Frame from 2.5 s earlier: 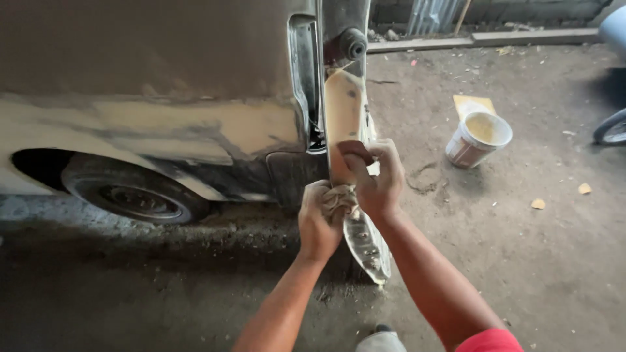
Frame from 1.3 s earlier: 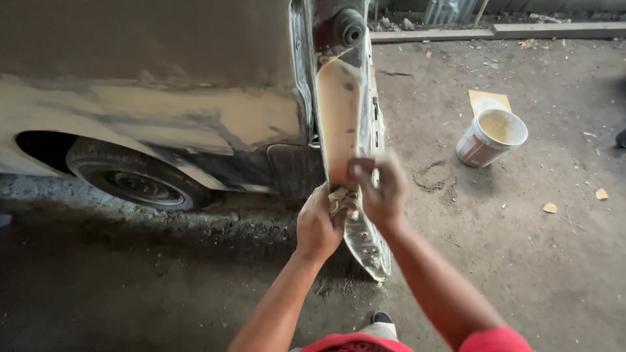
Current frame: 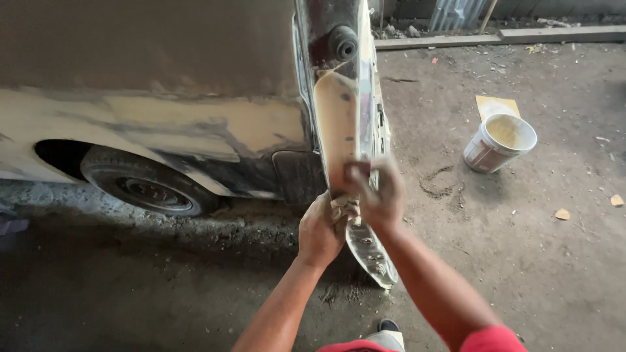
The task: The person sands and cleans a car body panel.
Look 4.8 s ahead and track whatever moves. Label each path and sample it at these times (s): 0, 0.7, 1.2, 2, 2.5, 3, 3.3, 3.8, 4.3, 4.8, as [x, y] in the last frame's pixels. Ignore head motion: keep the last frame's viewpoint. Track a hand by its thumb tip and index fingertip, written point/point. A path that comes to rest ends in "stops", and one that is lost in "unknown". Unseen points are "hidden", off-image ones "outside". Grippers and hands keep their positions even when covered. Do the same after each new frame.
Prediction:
reddish-brown sandpaper piece: [356, 172] [357, 183] [353, 151] [354, 146] [361, 190] [358, 182] [361, 189] [358, 182] [356, 141] [358, 132]
right hand: [354, 172]/[361, 170] [354, 186]/[358, 181] [349, 159]/[356, 155] [349, 156]/[359, 154] [355, 188]/[356, 182] [353, 181]/[356, 178] [354, 190]/[357, 186] [353, 177]/[355, 175] [351, 147]/[364, 148] [349, 140]/[363, 140]

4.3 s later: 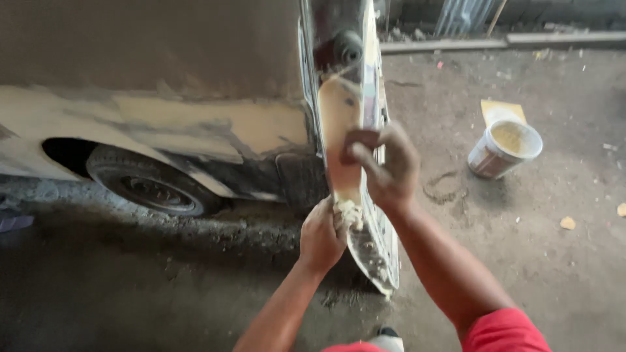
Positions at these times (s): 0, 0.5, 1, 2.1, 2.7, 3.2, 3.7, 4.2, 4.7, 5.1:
reddish-brown sandpaper piece: [359, 142] [362, 132] [360, 178] [357, 137] [358, 181] [361, 153] [357, 137] [362, 143] [363, 187] [363, 182]
right hand: [354, 148]/[367, 149] [352, 140]/[366, 141] [358, 176]/[361, 172] [349, 147]/[368, 147] [357, 177]/[367, 177] [356, 153]/[366, 147] [347, 143]/[365, 139] [355, 145]/[371, 138] [362, 183]/[366, 179] [362, 176]/[368, 170]

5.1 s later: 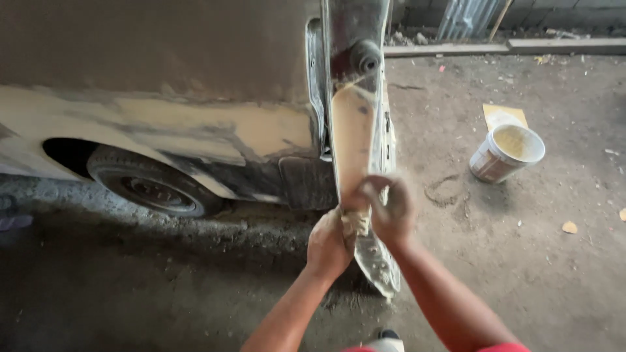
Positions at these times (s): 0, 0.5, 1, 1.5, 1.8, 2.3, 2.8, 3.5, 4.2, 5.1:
reddish-brown sandpaper piece: [370, 187] [369, 192] [377, 166] [373, 144] [368, 187] [361, 147] [366, 127] [393, 210] [398, 229] [393, 233]
crumpled beige rag: [356, 222] [353, 217] [355, 218] [352, 224] [353, 218] [352, 217] [353, 221] [352, 195] [352, 163] hidden
car door panel with beige filler: [358, 151] [358, 144] [359, 142] [357, 150] [357, 145] [354, 143] [357, 148] [378, 153] [373, 144] [373, 149]
left hand: [354, 224]/[352, 205] [355, 224]/[350, 206] [352, 224]/[347, 211] [352, 227]/[348, 210] [351, 222]/[350, 210] [351, 225]/[349, 206] [352, 227]/[346, 207] [383, 133]/[378, 125] [378, 174]/[378, 168] [391, 238]/[399, 233]
right hand: [369, 181]/[376, 175] [366, 193]/[371, 186] [374, 169]/[372, 168] [372, 151]/[372, 145] [365, 189]/[368, 184] [357, 156]/[365, 150] [352, 140]/[375, 136] [389, 214]/[394, 213] [397, 234]/[401, 235] [387, 246]/[389, 232]

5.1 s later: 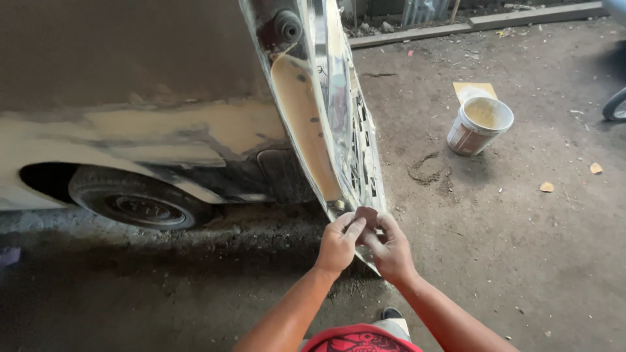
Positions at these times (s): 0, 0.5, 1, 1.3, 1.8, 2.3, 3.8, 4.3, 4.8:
reddish-brown sandpaper piece: [366, 218] [359, 219] [348, 215] [332, 203] [314, 78] [316, 135] [325, 179] hidden hidden
crumpled beige rag: hidden hidden [364, 233] [355, 220] [346, 224] [349, 201] [337, 204] [342, 153] hidden
car door panel with beige filler: [331, 133] [331, 133] [331, 133] [331, 133] [331, 142] [332, 148] [323, 129] [330, 131] [322, 127]
left hand: [363, 222]/[371, 217] [355, 218]/[361, 212] [344, 212]/[346, 208] [338, 197]/[332, 201] [317, 73]/[296, 81] [322, 112]/[299, 125] [322, 182]/[313, 173] [310, 110]/[297, 124] [324, 165]/[319, 161]
right hand: [362, 231]/[363, 218] [363, 244]/[370, 225] [377, 241]/[368, 222] [365, 225]/[362, 212] [358, 234]/[354, 224] [359, 203]/[355, 197] [343, 194]/[329, 171] [347, 147]/[345, 131] [330, 128]/[319, 125]

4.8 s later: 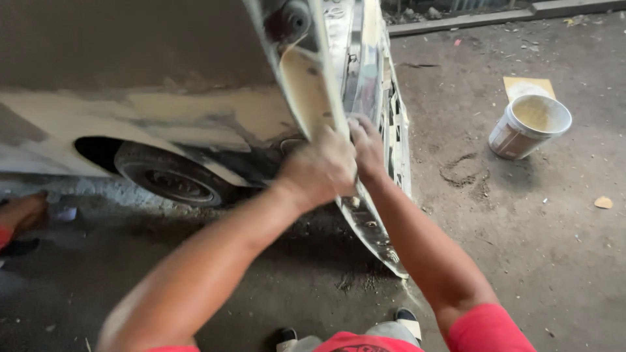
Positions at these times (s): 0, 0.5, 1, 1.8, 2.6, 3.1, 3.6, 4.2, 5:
car door panel with beige filler: [341, 121] [336, 127] [342, 125] [338, 127] [338, 129] [337, 135] [343, 127] stops
left hand: [339, 160]/[334, 155] [337, 162]/[335, 145] [335, 142]/[329, 127] [344, 169]/[338, 161] [343, 178]/[338, 171] [342, 167]/[339, 154] [342, 136]/[340, 120] [317, 97]/[311, 102] [354, 196]/[348, 192]
right hand: [352, 123]/[341, 119] [331, 127]/[332, 111] [346, 112]/[331, 110] [336, 126]/[331, 111] [339, 124]/[332, 118] [337, 131]/[329, 121] [348, 114]/[334, 112] [345, 114]/[332, 111] [343, 127]/[336, 117]

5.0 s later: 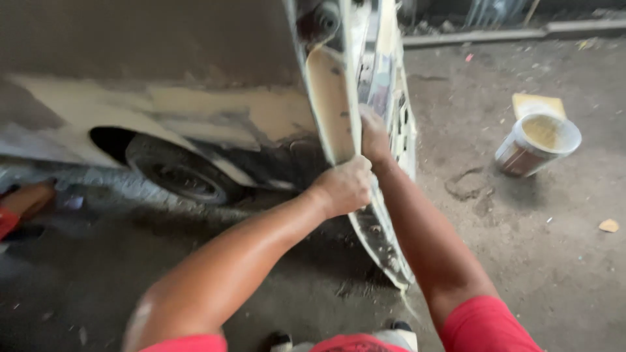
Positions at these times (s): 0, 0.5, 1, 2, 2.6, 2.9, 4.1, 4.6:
left hand: [361, 194]/[355, 190] [353, 189]/[344, 183] [354, 192]/[349, 187] [350, 170]/[344, 162] [353, 181]/[345, 177] [346, 137]/[336, 130] [359, 190]/[353, 184] [354, 180]/[351, 166]
right hand: [352, 124]/[346, 113] [349, 124]/[342, 115] [351, 121]/[342, 115] [346, 126]/[343, 112] [349, 123]/[343, 110] [361, 110]/[347, 103] [356, 121]/[349, 110] [359, 112]/[345, 113]

